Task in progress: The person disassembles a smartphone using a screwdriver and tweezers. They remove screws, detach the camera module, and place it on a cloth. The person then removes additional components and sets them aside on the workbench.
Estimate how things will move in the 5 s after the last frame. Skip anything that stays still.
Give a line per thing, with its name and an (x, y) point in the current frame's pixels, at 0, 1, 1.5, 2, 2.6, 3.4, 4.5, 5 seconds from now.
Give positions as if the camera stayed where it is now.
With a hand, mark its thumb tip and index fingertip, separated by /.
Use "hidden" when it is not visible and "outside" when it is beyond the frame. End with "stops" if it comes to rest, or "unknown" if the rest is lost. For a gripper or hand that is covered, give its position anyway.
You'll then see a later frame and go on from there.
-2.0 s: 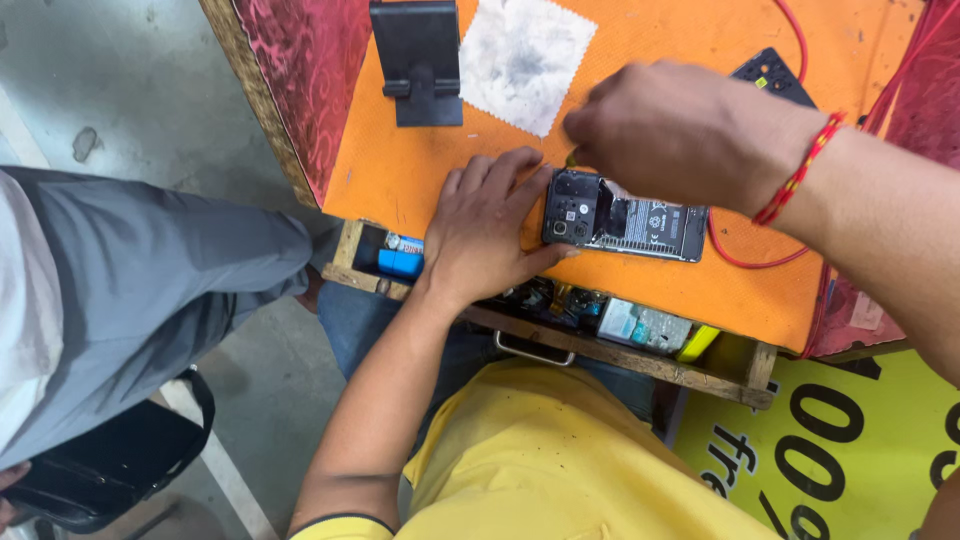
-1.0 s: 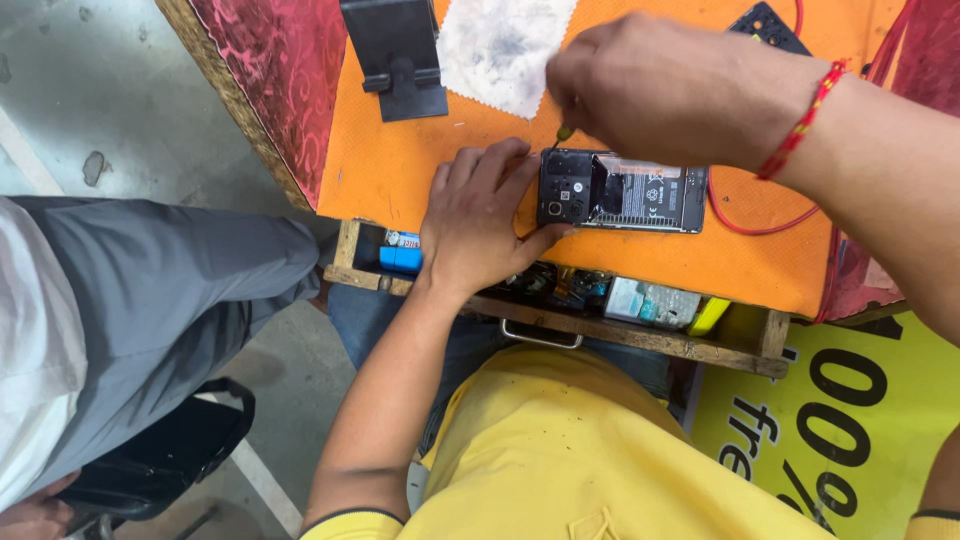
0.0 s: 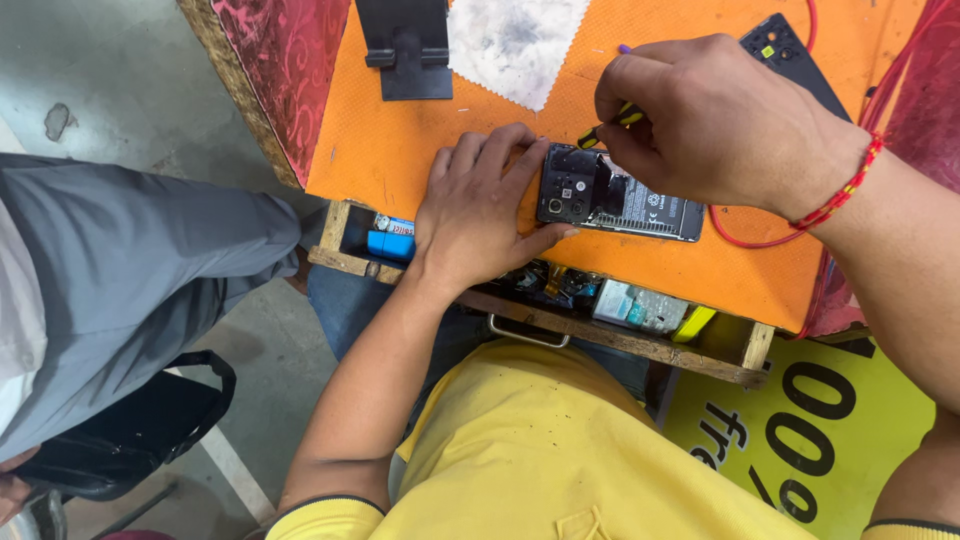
yellow and black screwdriver: (615, 123) (588, 133) (577, 137) (583, 136) (581, 139) (627, 147) (602, 152) (619, 150)
right hand: (608, 132)/(621, 118) (589, 140)/(611, 117) (593, 127)/(605, 112) (582, 146)/(590, 135) (592, 147)/(599, 122) (630, 167)/(636, 150) (599, 152)/(602, 121) (621, 162)/(629, 143)

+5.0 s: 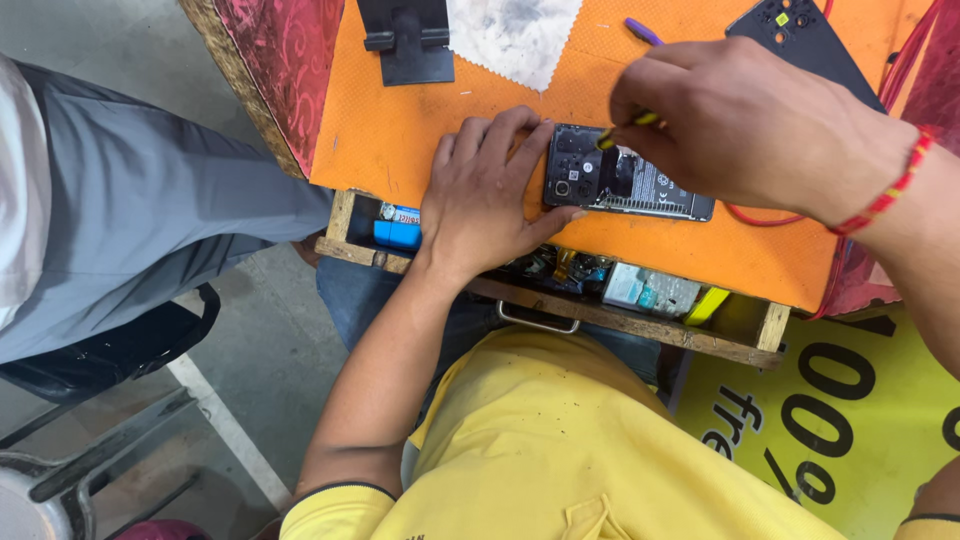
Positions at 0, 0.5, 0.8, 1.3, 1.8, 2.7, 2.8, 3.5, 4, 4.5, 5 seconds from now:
yellow and black screwdriver: (626, 129) (662, 138) (658, 143) (625, 152) (623, 144) (640, 126) (630, 138) (603, 159) (601, 159) hidden hidden
left hand: (574, 218)/(544, 125) (573, 215)/(543, 124) (577, 215)/(546, 121) (577, 214)/(550, 122) (579, 199)/(546, 127) (546, 199)/(540, 165) (547, 200)/(540, 166) (547, 199)/(539, 163) (546, 198)/(539, 164) (550, 196)/(543, 159) (554, 192)/(546, 155)
right hand: (628, 141)/(635, 122) (666, 154)/(681, 133) (646, 141)/(686, 110) (664, 157)/(615, 141) (662, 144)/(636, 125) (644, 146)/(654, 119) (635, 152)/(644, 127) (605, 169)/(613, 153) (603, 173)/(615, 156) (584, 160)/(620, 148) (602, 154)/(600, 133)

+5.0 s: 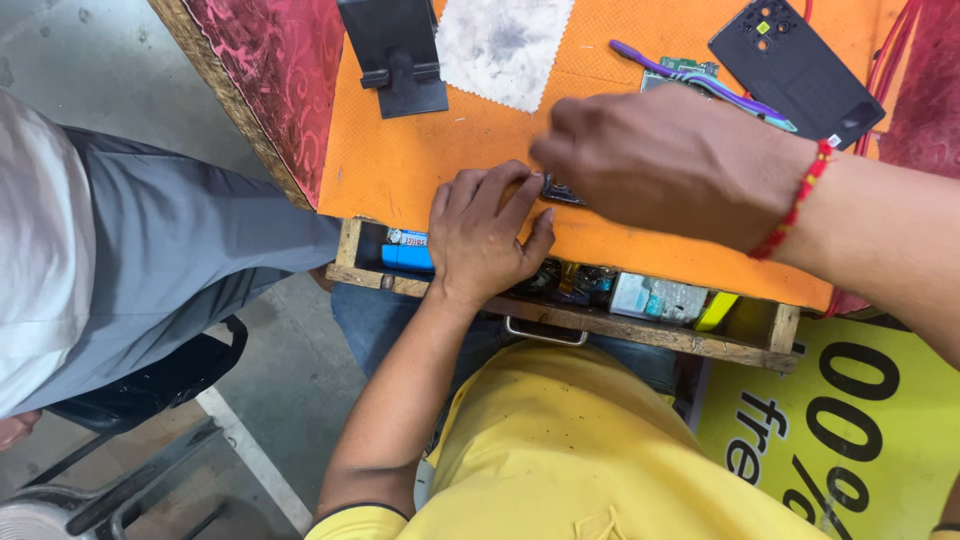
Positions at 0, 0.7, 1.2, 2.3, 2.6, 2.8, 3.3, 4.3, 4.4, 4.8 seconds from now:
yellow and black screwdriver: hidden hidden (561, 175) (619, 182) (617, 182) hidden hidden hidden hidden (572, 185)
left hand: (546, 212)/(536, 178) (546, 209)/(539, 173) (545, 213)/(536, 178) (542, 213)/(533, 178) (541, 213)/(532, 181) (544, 213)/(535, 181) (572, 223)/(559, 168) (582, 200)/(558, 160) (570, 222)/(541, 154) (543, 218)/(526, 182)
right hand: (586, 176)/(582, 157) (580, 183)/(576, 181) (582, 177)/(594, 148) (627, 197)/(631, 182) (629, 200)/(630, 185) (625, 212)/(618, 194) (549, 253)/(529, 133) (580, 206)/(615, 168) (597, 198)/(581, 180) (605, 194)/(586, 171)

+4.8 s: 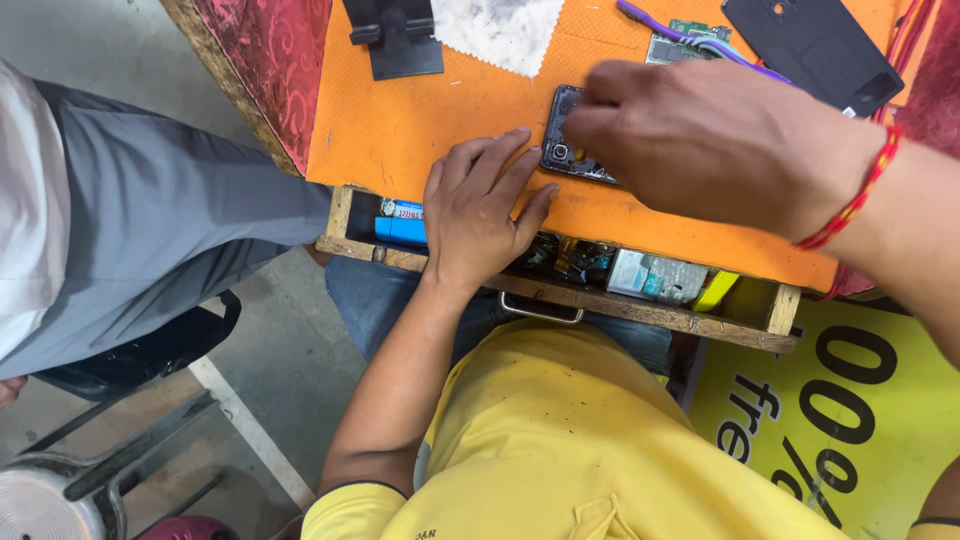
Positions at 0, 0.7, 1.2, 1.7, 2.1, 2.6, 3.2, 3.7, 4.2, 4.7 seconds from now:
yellow and black screwdriver: (582, 153) (596, 151) (601, 149) (602, 150) (587, 146) (643, 142) (630, 143) (605, 152) (617, 142) (618, 131)
left hand: (550, 191)/(533, 152) (551, 192)/(535, 158) (548, 199)/(531, 164) outside (551, 162)/(551, 127) (557, 191)/(550, 159) stops
right hand: (616, 162)/(597, 137) (638, 156)/(620, 131) (599, 173)/(622, 131) (595, 182)/(629, 140) (634, 153)/(623, 137) (653, 152)/(657, 144) (642, 180)/(658, 161) (651, 151)/(638, 127) (657, 141)/(654, 126) (636, 151)/(653, 116)

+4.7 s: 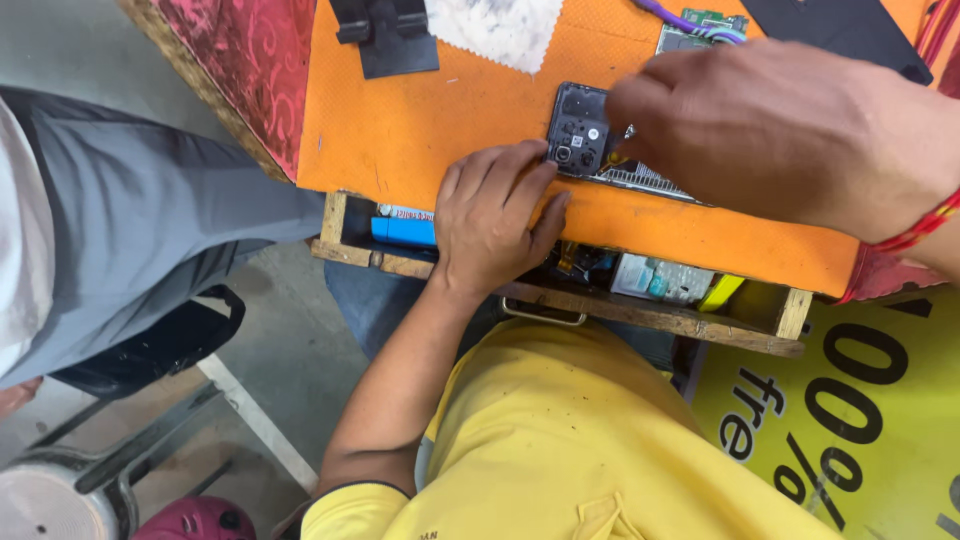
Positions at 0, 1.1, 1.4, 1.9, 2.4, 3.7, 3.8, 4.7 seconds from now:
black smartphone with its back removed: (633, 144) (633, 144) (633, 144) (633, 144) (633, 144) (633, 144) (633, 144) (654, 136)
yellow and black screwdriver: (624, 143) (623, 108) (617, 120) hidden hidden (587, 20) (579, 14) (559, 84)
left hand: (560, 199)/(548, 170) (560, 206)/(548, 177) (562, 205)/(549, 177) (563, 204)/(551, 174) (560, 206)/(545, 198) (565, 206)/(540, 216) (566, 206)/(541, 215) (467, 140)/(497, 98)
right hand: (642, 163)/(660, 127) (633, 113)/(641, 97) (617, 117)/(661, 105) (610, 135)/(620, 104) (607, 113)/(628, 91) (600, 36)/(614, 5) (594, 40)/(607, 1) (684, 163)/(688, 132)

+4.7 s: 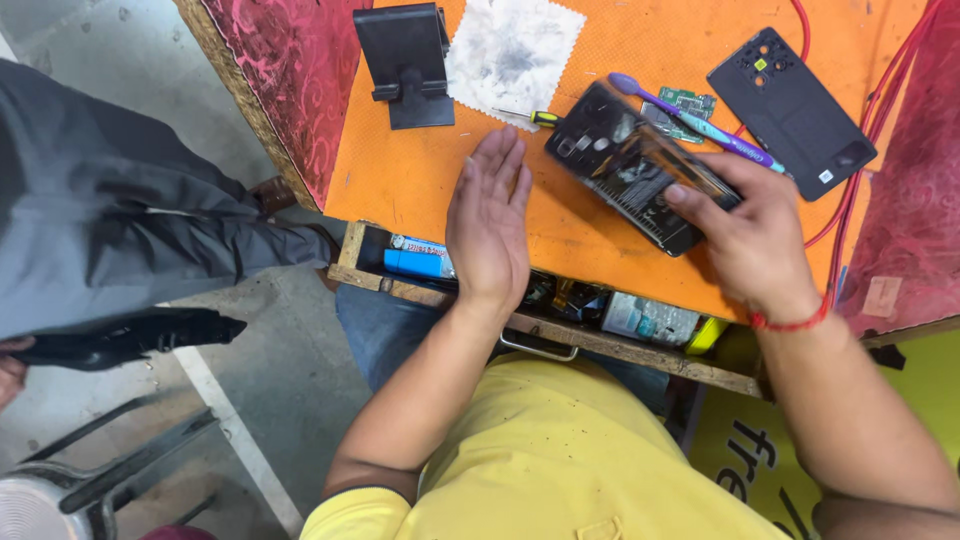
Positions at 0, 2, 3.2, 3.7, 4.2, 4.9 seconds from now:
black smartphone with its back removed: (642, 168) (722, 116) (621, 223) (601, 231) (552, 211) (565, 207)
yellow and black screwdriver: (546, 118) (546, 118) (546, 118) (546, 118) (637, 80) (669, 249)
left hand: (474, 165)/(503, 128) (518, 2)/(509, 20) (622, 231)/(617, 192) (596, 234)/(605, 199) (552, 216)/(567, 142) (563, 255)/(562, 165)
right hand: (671, 193)/(674, 166) (740, 167)/(760, 138) (645, 211)/(648, 135) (679, 154)/(690, 101) (666, 109)/(669, 87) (683, 251)/(693, 235)

